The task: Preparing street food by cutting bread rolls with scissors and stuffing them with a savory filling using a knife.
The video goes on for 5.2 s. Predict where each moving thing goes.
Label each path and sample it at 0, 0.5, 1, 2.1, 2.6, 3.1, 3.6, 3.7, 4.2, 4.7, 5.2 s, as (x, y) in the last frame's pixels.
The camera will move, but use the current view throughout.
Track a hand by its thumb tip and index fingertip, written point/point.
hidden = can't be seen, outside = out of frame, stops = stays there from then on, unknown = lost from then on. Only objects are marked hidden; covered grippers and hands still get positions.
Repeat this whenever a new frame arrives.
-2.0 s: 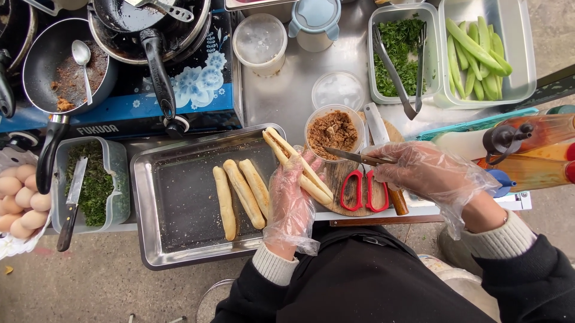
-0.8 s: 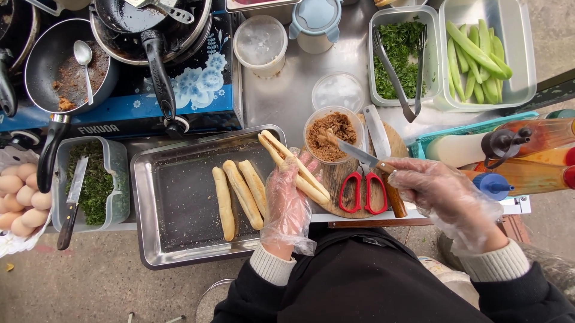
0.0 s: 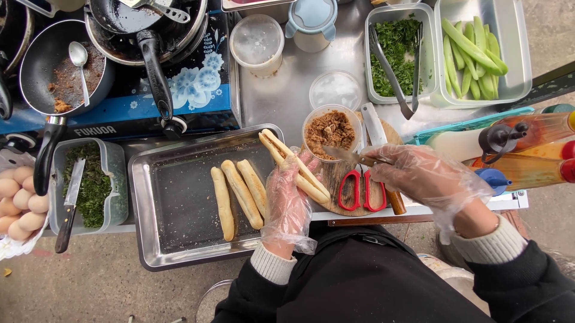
slit bread roll: (295, 166) (297, 166) (287, 164) (280, 138) (274, 133) (272, 134) (278, 132) (279, 132) (273, 131) (281, 129) (284, 131)
wooden-handled spreading knife: (361, 159) (358, 158) (369, 156) (356, 171) (346, 165) (345, 178) (338, 167) (335, 166) (332, 189) (327, 172) (337, 153)
left hand: (293, 156)/(298, 148) (295, 154)/(299, 149) (284, 156)/(288, 148) (270, 137)/(279, 120) (262, 133)/(270, 116) (261, 132)/(267, 118) (267, 129)/(275, 116) (267, 129)/(277, 118) (268, 135)/(277, 123) (274, 139)/(284, 120) (284, 141)/(297, 126)
right hand: (374, 167)/(363, 157) (372, 170)/(360, 154) (398, 169)/(382, 161) (388, 185)/(371, 171) (374, 194)/(363, 167) (373, 209)/(361, 182) (365, 194)/(353, 168) (360, 195)/(350, 169) (352, 222)/(340, 191) (351, 207)/(342, 177) (333, 193)/(332, 177)

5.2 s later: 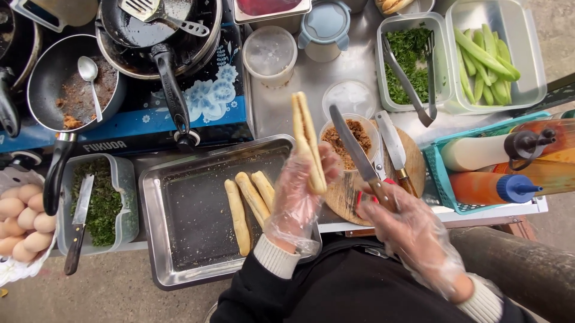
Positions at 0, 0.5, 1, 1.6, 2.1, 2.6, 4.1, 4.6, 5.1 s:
slit bread roll: (308, 144) (329, 148) (335, 151) (290, 159) (309, 166) (310, 166) (287, 157) (280, 138) (279, 129)
wooden-handled spreading knife: (364, 164) (354, 145) (363, 143) (396, 158) (373, 159) (374, 164) (381, 177) (366, 182) (370, 176)
left hand: (311, 154)/(320, 137) (342, 167)/(339, 141) (345, 168)/(355, 149) (293, 163)/(298, 153) (316, 169)/(316, 157) (317, 170)/(318, 157) (290, 159)/(296, 148) (282, 140)/(288, 130) (279, 135)/(285, 120)
right hand: (363, 206)/(357, 188) (349, 182)/(340, 169) (350, 177)/(362, 196) (426, 185)/(415, 171) (393, 174)/(382, 157) (400, 172)/(386, 161) (422, 193)/(399, 181) (407, 203)/(385, 183) (405, 204)/(390, 178)

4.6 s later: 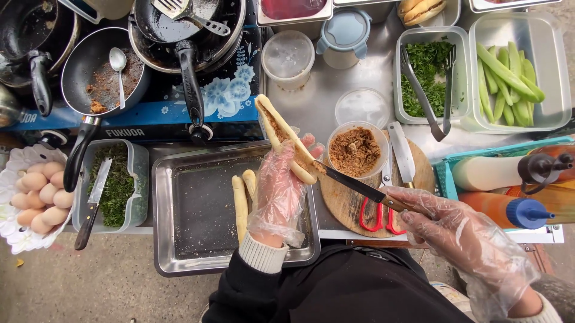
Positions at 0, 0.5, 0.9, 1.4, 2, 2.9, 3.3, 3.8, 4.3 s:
slit bread roll: (287, 139) (289, 130) (298, 120) (316, 109) (318, 109) (313, 115) (316, 119) (316, 120) (336, 125)
wooden-handled spreading knife: (368, 191) (372, 186) (377, 178) (378, 178) (384, 179) (397, 195) (393, 185) (400, 197) (398, 193)
left hand: (288, 141)/(296, 133) (286, 136)/(294, 122) (298, 129)/(303, 114) (315, 115)/(316, 110) (314, 118)/(316, 111) (306, 124)/(312, 113) (309, 126)/(315, 116) (309, 126)/(315, 117) (324, 131)/(337, 126)
right hand: (407, 216)/(387, 195) (405, 217)/(393, 190) (406, 213)/(397, 188) (405, 223)/(394, 192) (423, 226)/(408, 197) (441, 239)/(428, 209) (433, 237)/(423, 205) (434, 241)/(420, 211) (426, 225)/(412, 198)

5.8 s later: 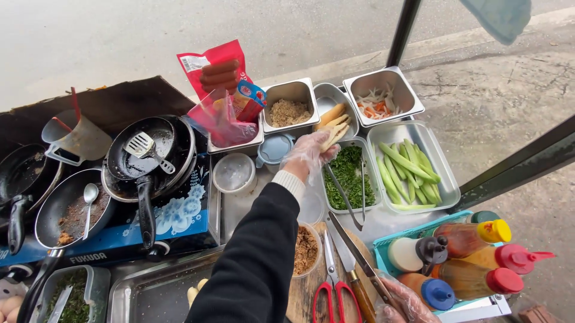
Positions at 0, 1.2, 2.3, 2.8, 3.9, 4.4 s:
slit bread roll: (332, 134) (322, 144) stops
wooden-handled spreading knife: (362, 261) (308, 269) (291, 268) (291, 264) (290, 266) (296, 271)
slit bread roll: hidden (225, 306) (265, 306) (273, 304) (276, 314) (260, 299)
left hand: (329, 131)/(330, 135) (241, 308)/(221, 280) (262, 297)/(276, 274) (278, 297)/(269, 268) (274, 272)/(273, 262) (264, 311)/(277, 272)
right hand: (387, 309)/(383, 279) (332, 313)/(327, 286) (275, 312)/(288, 310) (283, 304)/(301, 312) (274, 303)/(287, 301) (282, 315)/(283, 296)

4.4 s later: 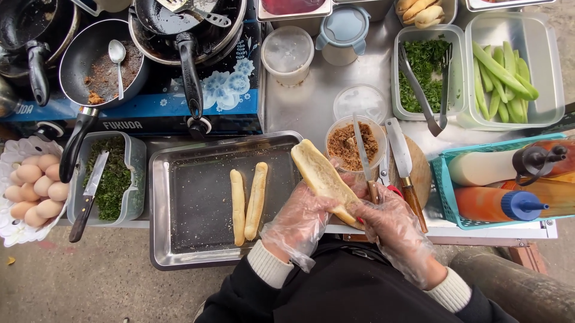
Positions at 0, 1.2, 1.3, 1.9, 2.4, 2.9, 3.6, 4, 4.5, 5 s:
wooden-handled spreading knife: (366, 164) (358, 184) (369, 178) (377, 163) (370, 169) (370, 180) (333, 174) (332, 191) (349, 195) (350, 175)
slit bread roll: (329, 184) (309, 168) (305, 166) (305, 167) (308, 172) (306, 176) (316, 172) (309, 168) (307, 166) (312, 169)
left hand: (339, 194)/(342, 163) (310, 153)/(319, 146) (305, 151)/(316, 144) (330, 158)/(318, 153) (312, 150)/(309, 147) (308, 158)/(311, 149) (332, 171)/(313, 140) (317, 160)/(301, 133) (307, 158)/(308, 137) (323, 163)/(312, 135)
right hand: (346, 203)/(343, 187) (372, 206)/(363, 186) (384, 200)/(374, 179) (398, 179)/(385, 164) (386, 181)/(373, 168) (397, 203)/(370, 186) (352, 215)/(346, 179) (348, 229)/(340, 191) (364, 237)/(354, 200) (367, 212)/(359, 173)

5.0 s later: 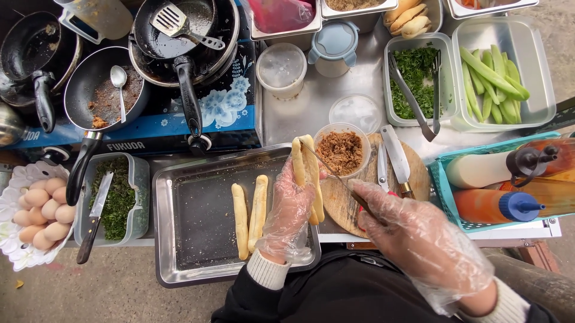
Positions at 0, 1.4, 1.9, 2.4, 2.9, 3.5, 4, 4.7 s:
wooden-handled spreading knife: (343, 184) (362, 192) (345, 197) (321, 198) (334, 205) (333, 210) (365, 181) (365, 197)
slit bread roll: (308, 179) (311, 181) (302, 178) (301, 169) (296, 160) (284, 161) (308, 184) (310, 183)
left hand: (318, 173)/(306, 146) (318, 180)/(300, 157) (307, 176)/(304, 159) (319, 176)/(303, 147) (311, 168)/(299, 143) (285, 159)/(284, 146) (313, 170)/(310, 159) (307, 165)/(312, 161)
right hand: (362, 219)/(351, 182) (374, 210)/(367, 190) (367, 222)/(355, 202) (377, 222)/(352, 220) (353, 243)/(345, 203) (366, 248)/(347, 212) (388, 198)/(370, 179) (394, 223)/(374, 200)

